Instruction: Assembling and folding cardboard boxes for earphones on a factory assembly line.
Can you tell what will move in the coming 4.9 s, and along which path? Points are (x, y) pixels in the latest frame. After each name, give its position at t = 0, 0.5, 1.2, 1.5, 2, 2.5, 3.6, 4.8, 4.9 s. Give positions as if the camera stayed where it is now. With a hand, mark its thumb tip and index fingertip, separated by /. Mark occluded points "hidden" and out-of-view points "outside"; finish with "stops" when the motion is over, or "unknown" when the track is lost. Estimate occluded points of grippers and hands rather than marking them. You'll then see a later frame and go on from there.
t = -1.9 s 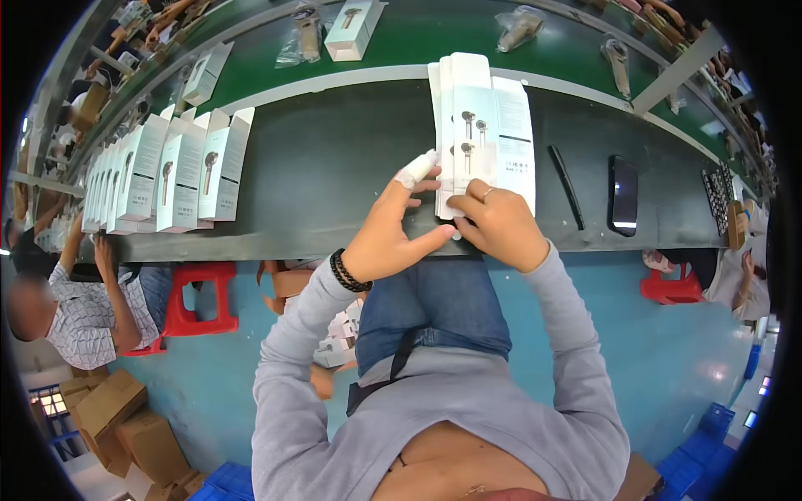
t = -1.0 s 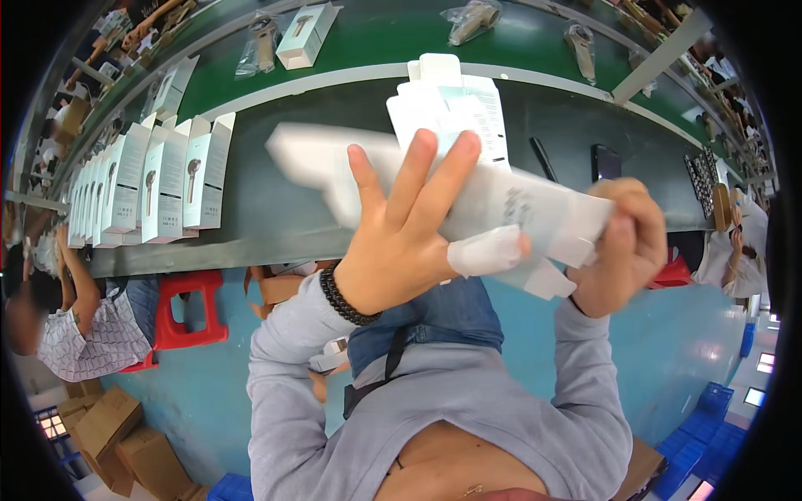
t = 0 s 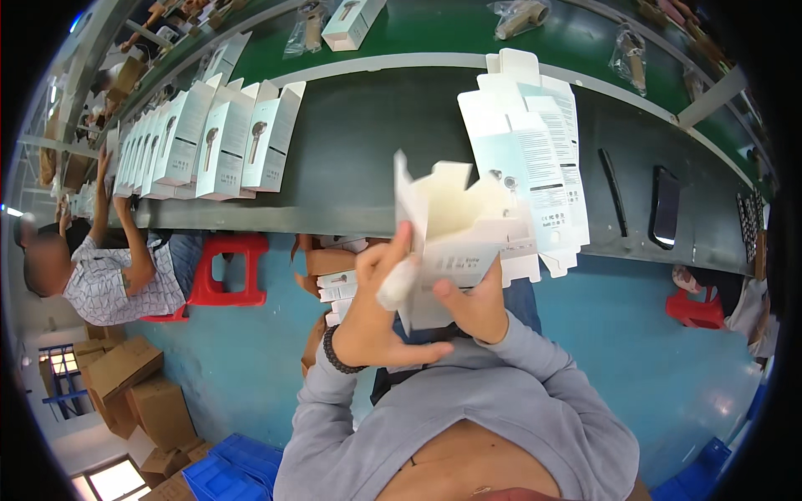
white and teal cardboard box: (457, 240) (430, 262) (415, 273) (423, 277) (363, 267) outside (437, 29) stops
white and teal cardboard box: (514, 175) (514, 175) (514, 175) (514, 175) (514, 175) (518, 174) (451, 208) (424, 270) (417, 254)
left hand: (448, 340)/(421, 254) (445, 300)/(438, 236) (454, 318)/(356, 264) (465, 323)/(405, 268) (365, 318)/(338, 213) (355, 40)/(318, 30) (170, 161)/(150, 145) (394, 334)/(438, 213) (421, 325)/(425, 208)
right hand: (428, 292)/(454, 221) (416, 320)/(449, 226) (432, 269)/(424, 262) (426, 272)/(429, 233) (418, 322)/(420, 237) (510, 284)/(502, 248) (612, 177)/(596, 168) (449, 282)/(432, 254) (453, 277)/(439, 240)

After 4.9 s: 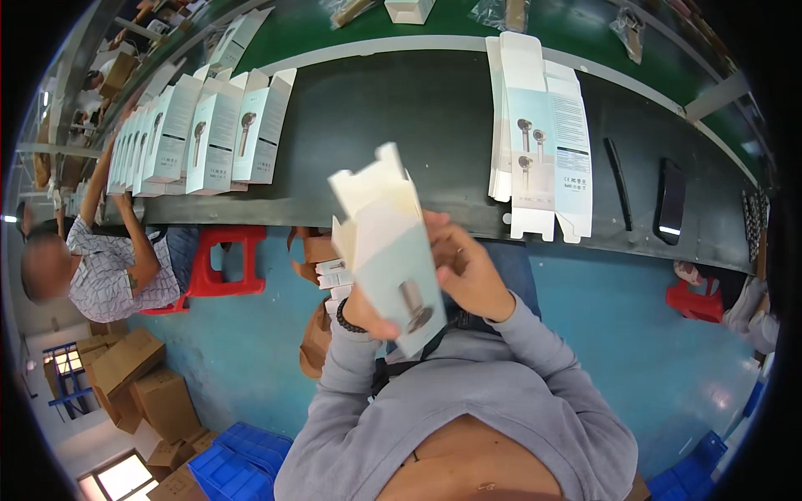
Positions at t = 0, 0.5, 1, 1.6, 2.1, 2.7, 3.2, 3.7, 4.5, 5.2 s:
white and teal cardboard box: (391, 257) (436, 253) (436, 261) (432, 257) (426, 266) (378, 271) outside outside outside outside
white and teal cardboard box: (548, 144) (548, 144) (548, 144) (548, 144) (548, 144) (548, 144) (561, 143) (564, 133) (444, 227) (441, 246)
left hand: (396, 331)/(405, 203) (437, 301)/(427, 224) (437, 277)/(399, 224) (428, 253)/(434, 225) (462, 315)/(413, 228) (422, 319)/(357, 190) (328, 8)/outside (466, 10)/outside (438, 269)/(477, 211) (438, 333)/(464, 216)
right hand: (435, 275)/(422, 233) (432, 294)/(446, 209) (459, 267)/(455, 227) (453, 242)/(436, 236) (425, 261)/(418, 235) (400, 331)/(402, 239) (518, 244)/(513, 201) (523, 254)/(520, 227) (536, 198)/(523, 186) (475, 256)/(447, 227)

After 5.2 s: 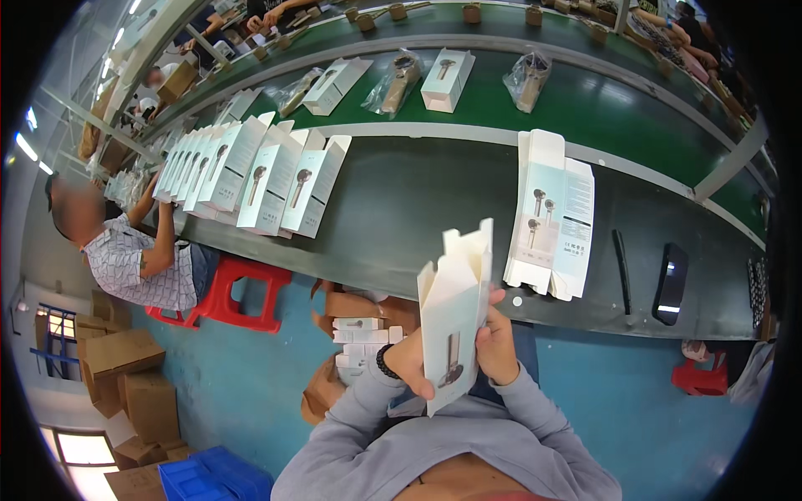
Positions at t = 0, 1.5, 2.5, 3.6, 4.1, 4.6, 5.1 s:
white and teal cardboard box: (454, 319) (438, 328) (361, 236) (455, 78) stops
white and teal cardboard box: (554, 219) (554, 219) (554, 219) (561, 232) (434, 287) (449, 294) (458, 297)
left hand: (439, 391)/(477, 297) (499, 376)/(484, 336) (322, 273)/(272, 165) (398, 109)/(373, 78) (450, 339)/(494, 290) (443, 300)/(421, 253) (444, 362)/(468, 266)
right hand: (481, 332)/(462, 305) (481, 334)/(475, 310) (496, 312)/(508, 261) (661, 297)/(664, 283) (530, 273)/(524, 268) (472, 338)/(479, 292) (474, 339)/(465, 295)

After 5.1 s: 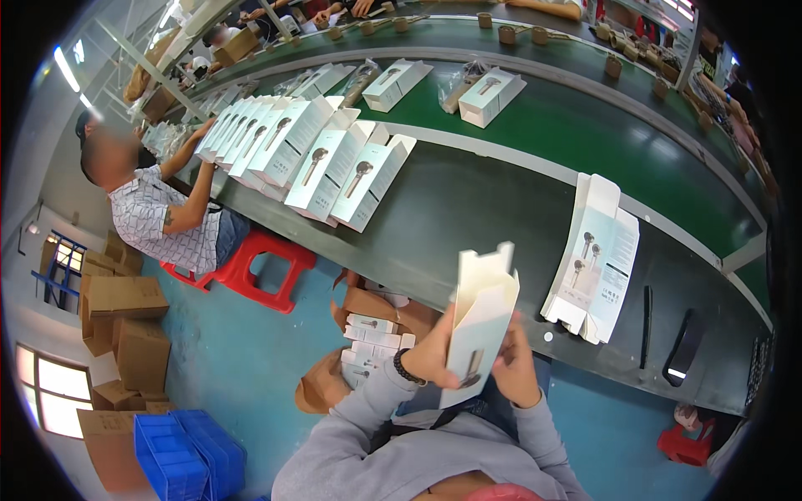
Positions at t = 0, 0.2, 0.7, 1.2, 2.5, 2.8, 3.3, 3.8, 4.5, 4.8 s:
white and teal cardboard box: (479, 326) (506, 325) (501, 341) (492, 339) (332, 194) (323, 174) (307, 151) stops
white and teal cardboard box: (595, 263) (595, 263) (595, 263) (595, 263) (595, 263) (595, 263) (595, 263) (599, 261) (521, 338) (516, 339)
left hand: (454, 388)/(496, 297) (500, 365)/(474, 281) (503, 366)/(516, 323) (504, 360)/(508, 304) (289, 235)/(250, 224) (283, 212)/(252, 205) (298, 185)/(254, 187) (321, 196)/(256, 192) (504, 376)/(555, 347) (495, 374)/(548, 340)
right hand: (485, 370)/(485, 324) (511, 379)/(540, 306) (493, 373)/(522, 317) (515, 353)/(512, 330) (506, 351)/(530, 298) (511, 346)/(530, 302) (545, 335)/(558, 297) (563, 324)/(564, 305) (606, 331)/(584, 321) (594, 333)/(585, 324)

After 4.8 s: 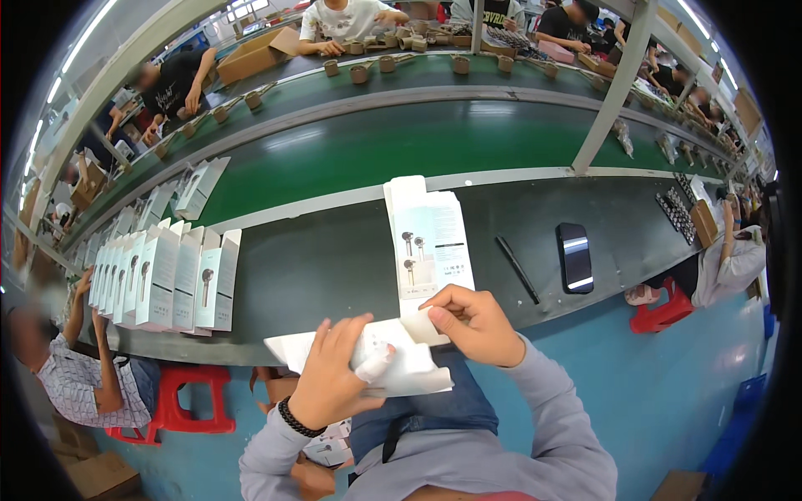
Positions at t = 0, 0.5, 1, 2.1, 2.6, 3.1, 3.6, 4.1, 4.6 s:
white and teal cardboard box: (376, 357) (379, 338) (380, 336) (397, 345) (384, 356) (379, 364) (307, 372) (202, 284) (209, 278)
white and teal cardboard box: (431, 248) (431, 248) (431, 248) (431, 248) (431, 248) (431, 248) (431, 248) (431, 248) (442, 229)
left hand: (381, 394)/(392, 345) (387, 353)/(348, 319) (371, 370)/(353, 319) (405, 360)/(378, 318) (405, 371)/(370, 334) (428, 391)/(359, 344) (311, 406)/(252, 338) (208, 317)/(163, 323) (286, 324)/(221, 312)
right hand: (433, 314)/(423, 311) (397, 360)/(395, 333) (404, 343)/(397, 328) (411, 365)/(409, 314) (408, 353)/(396, 338) (390, 361)/(386, 338) (384, 401)/(364, 338) (446, 330)/(425, 303) (460, 287)/(452, 277)

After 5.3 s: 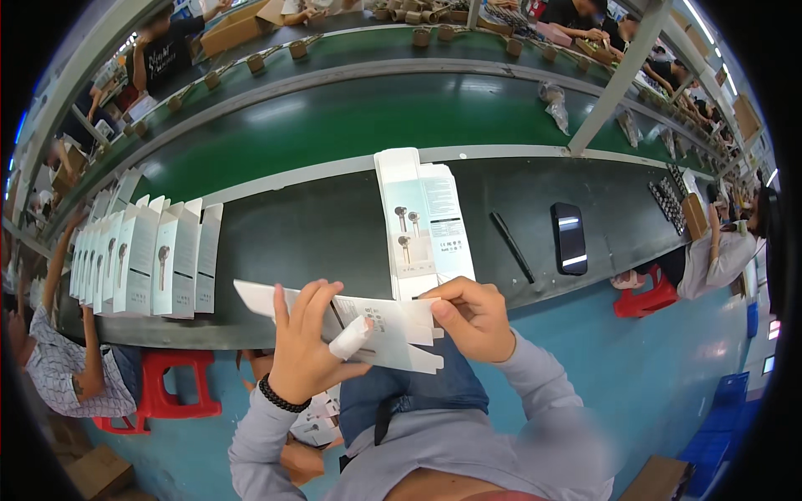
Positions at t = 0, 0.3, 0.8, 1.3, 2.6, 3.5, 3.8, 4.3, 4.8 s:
white and teal cardboard box: (363, 328) (385, 344) (369, 338) (369, 343) (344, 348) (361, 345) (362, 344) (352, 351) (341, 358)
left hand: (363, 359)/(373, 321) (366, 374)/(361, 326) (383, 385)/(393, 320) (377, 383)/(399, 326) (320, 396)/(342, 297) (357, 358)/(336, 316) (360, 354)/(295, 312) (387, 374)/(305, 362) (378, 398)/(274, 354)
right hand: (434, 308)/(422, 299) (431, 321)/(417, 303) (414, 322)/(398, 320) (415, 335)/(389, 300) (370, 358)/(365, 314) (363, 376)/(371, 302) (383, 337)/(375, 308) (355, 346)/(343, 333) (349, 388)/(337, 313)

